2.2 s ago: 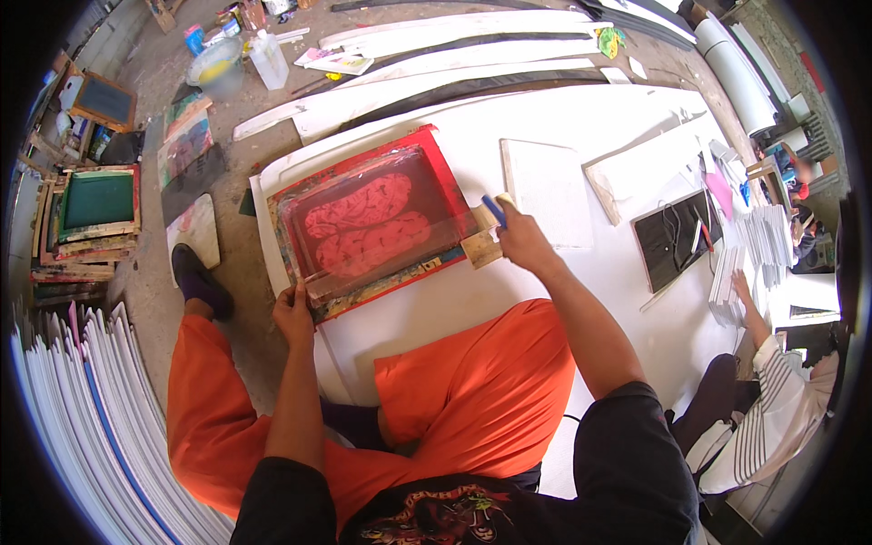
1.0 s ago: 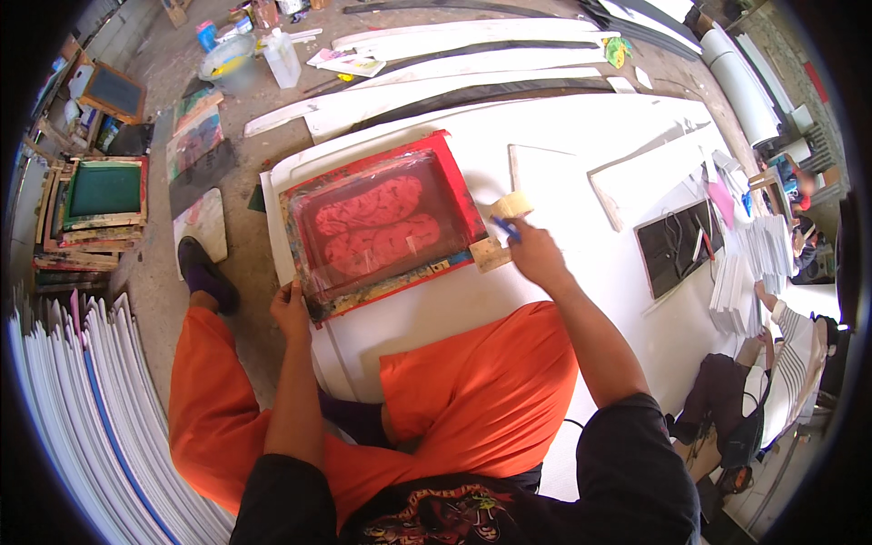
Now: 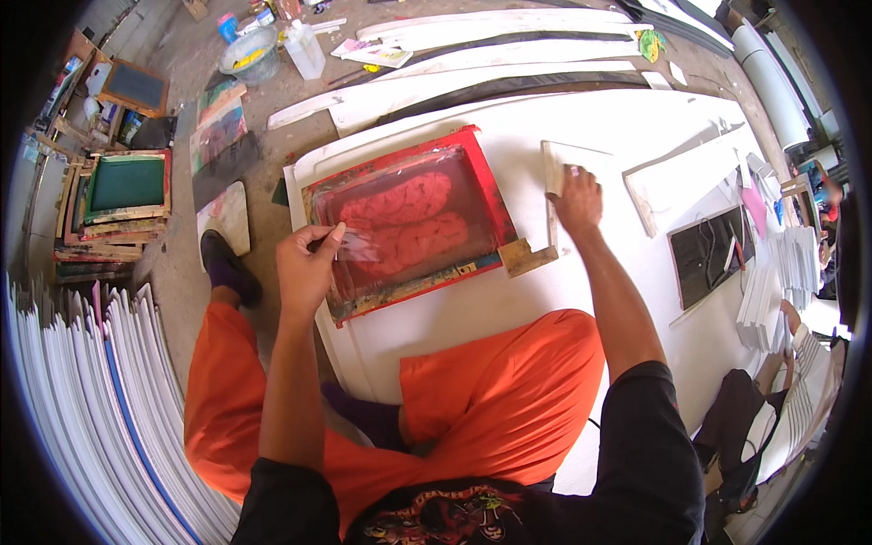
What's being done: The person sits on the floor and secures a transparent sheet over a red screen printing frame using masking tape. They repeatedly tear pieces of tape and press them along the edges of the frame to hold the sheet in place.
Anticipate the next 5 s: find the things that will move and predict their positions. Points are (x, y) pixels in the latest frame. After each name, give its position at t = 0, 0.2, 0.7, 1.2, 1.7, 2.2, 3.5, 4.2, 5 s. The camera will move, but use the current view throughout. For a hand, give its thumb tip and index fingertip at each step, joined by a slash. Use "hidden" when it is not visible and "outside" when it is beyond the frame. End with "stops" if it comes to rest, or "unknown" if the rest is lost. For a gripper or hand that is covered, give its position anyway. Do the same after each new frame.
strip of clear tape: (357, 245) (394, 229) (344, 202) (275, 187) (376, 243) (413, 255) (423, 271) stops
left hand: (341, 227)/(336, 234) (324, 208)/(321, 218) (273, 157)/(275, 170) (195, 150)/(203, 158) (279, 244)/(281, 252) (329, 276)/(325, 279) (341, 293)/(325, 288) (348, 294)/(337, 293) (367, 312)/(347, 300)
right hand: (550, 195)/(566, 166) (473, 241)/(461, 216) (379, 255)/(397, 189) (331, 229)/(336, 206) (489, 241)/(484, 233) (515, 228)/(511, 221) (518, 236)/(512, 235) (517, 240)/(510, 244) (518, 238)/(515, 245)

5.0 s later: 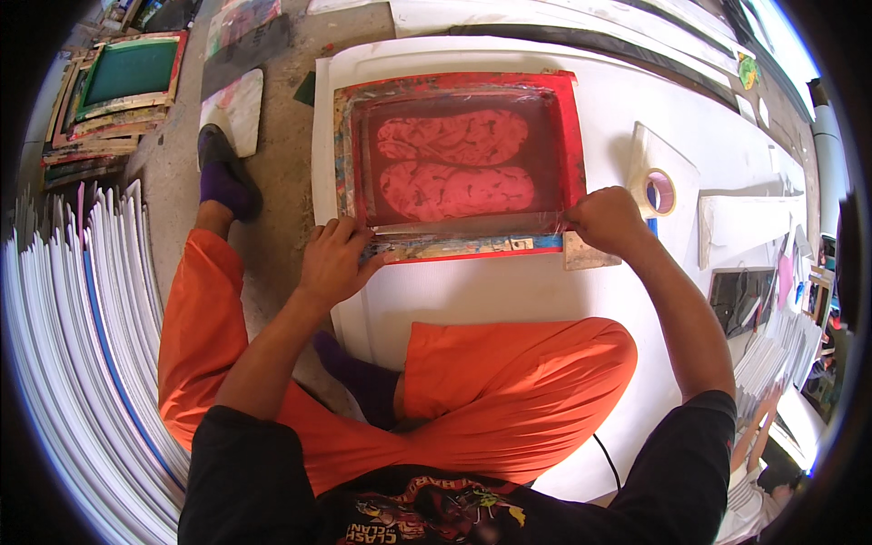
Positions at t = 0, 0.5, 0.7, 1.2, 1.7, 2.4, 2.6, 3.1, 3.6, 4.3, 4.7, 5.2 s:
left hand: (388, 258)/(366, 236) (389, 273)/(373, 235) (386, 272)/(369, 232) (381, 274)/(371, 236) (383, 269)/(370, 238) (383, 277)/(372, 244) (380, 279)/(373, 236) (422, 271)/(412, 236) (415, 273)/(393, 244) (432, 270)/(427, 243) (454, 268)/(453, 234) (408, 283)/(391, 251)
right hand: (583, 221)/(576, 226) (585, 215)/(576, 216) (591, 207)/(583, 204) (587, 220)/(580, 223) (582, 221)/(580, 223) (587, 224)/(584, 225) (591, 235)/(586, 233) (551, 257)/(556, 234) (555, 257)/(555, 230) (508, 253)/(500, 238) (487, 259)/(471, 234) (537, 267)/(539, 231)

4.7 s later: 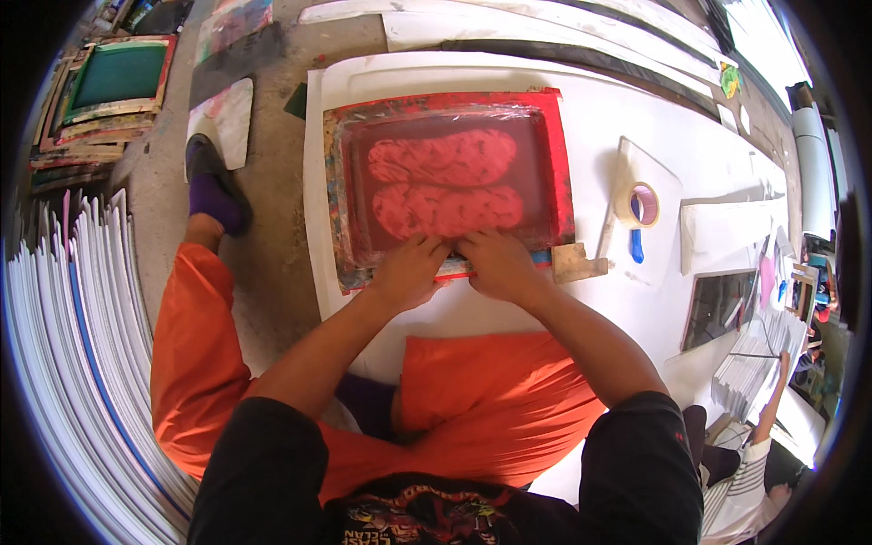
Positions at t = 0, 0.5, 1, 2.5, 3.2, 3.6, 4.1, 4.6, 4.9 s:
left hand: (444, 283)/(443, 250) (399, 299)/(382, 267) (387, 293)/(368, 268) (456, 276)/(442, 247) (390, 276)/(378, 254) (396, 277)/(383, 247) (402, 288)/(394, 247) (394, 288)/(388, 252) (391, 287)/(384, 252)
right hand: (476, 273)/(461, 250) (525, 280)/(526, 245) (531, 278)/(537, 242) (518, 271)/(517, 237) (523, 260)/(521, 239) (407, 251)/(411, 240) (412, 243)/(426, 186) (524, 229)/(522, 151) (501, 239)/(503, 162)

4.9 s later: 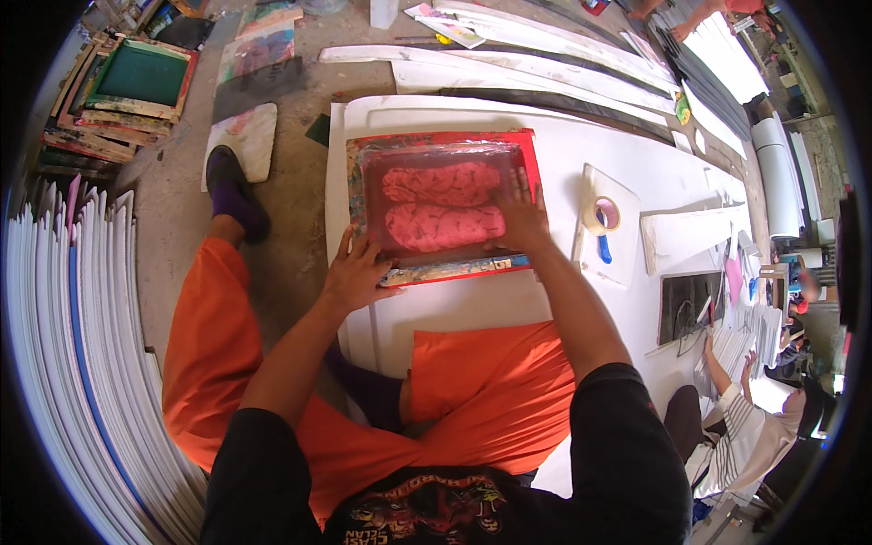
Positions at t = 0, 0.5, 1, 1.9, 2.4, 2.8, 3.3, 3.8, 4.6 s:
left hand: (398, 293)/(392, 262) (431, 287)/(425, 260) (427, 291)/(418, 267) (428, 290)/(415, 267) (435, 287)/(426, 260) (429, 286)/(417, 260) (395, 295)/(388, 269) (393, 291)/(385, 270) (401, 295)/(383, 276)
right hand: (490, 252)/(490, 187) (520, 237)/(502, 182) (529, 236)/(529, 230) (532, 263)/(532, 243) (503, 284)/(511, 258) (438, 286)/(439, 260) (441, 284)/(445, 257) (439, 283)/(443, 257) (398, 175)/(395, 161)

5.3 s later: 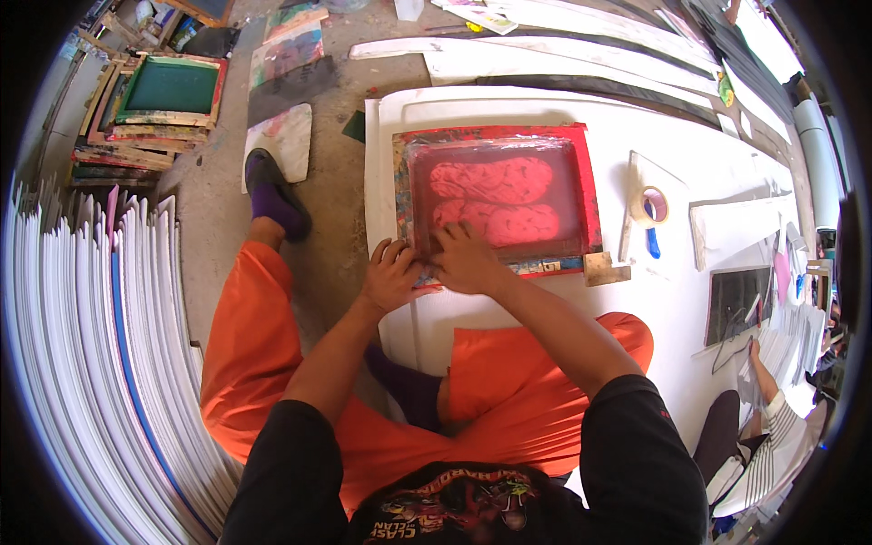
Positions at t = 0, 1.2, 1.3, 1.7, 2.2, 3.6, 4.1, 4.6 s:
red screen printing frame: (496, 203) (496, 203) (496, 203) (496, 203) (496, 203) (461, 171) (469, 176) (503, 183)
left hand: (434, 289)/(420, 264) (434, 290)/(418, 258) (435, 291)/(420, 258) (455, 291)/(444, 264) (453, 288)/(445, 260) (425, 224)/(388, 215) (441, 233)/(392, 206) (438, 184)/(406, 150)
right hand: (431, 274)/(435, 254) (557, 254)/(567, 249) (569, 254)/(576, 245) (565, 280)/(574, 243) (564, 279)/(575, 240) (460, 251)/(474, 232) (560, 207)/(566, 191) (547, 220)/(570, 217)

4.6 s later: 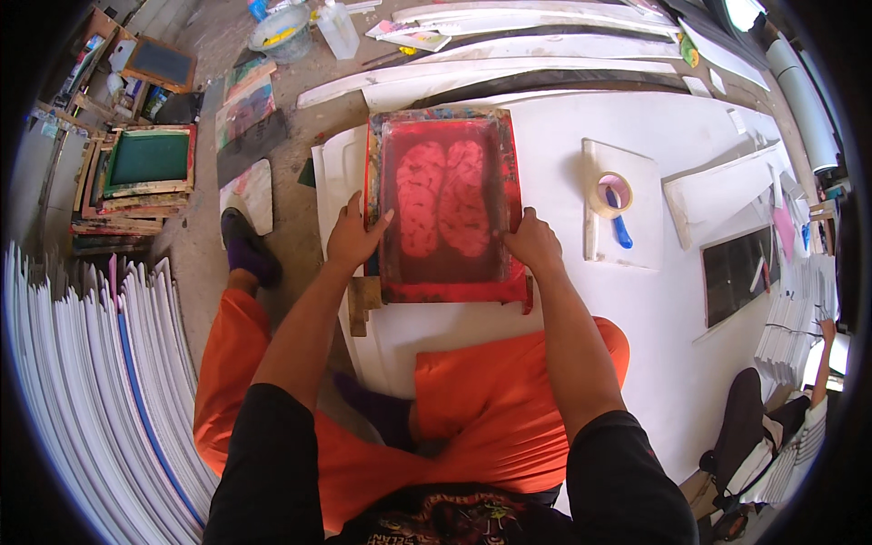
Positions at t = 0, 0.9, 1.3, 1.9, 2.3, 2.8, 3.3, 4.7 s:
left hand: (387, 216)/(354, 189) (378, 146)/(357, 131) (387, 150)/(377, 128) (395, 147)/(366, 124) (398, 141)/(372, 125) (378, 116)/(367, 119) (376, 115)/(359, 118) (382, 249)/(365, 225)

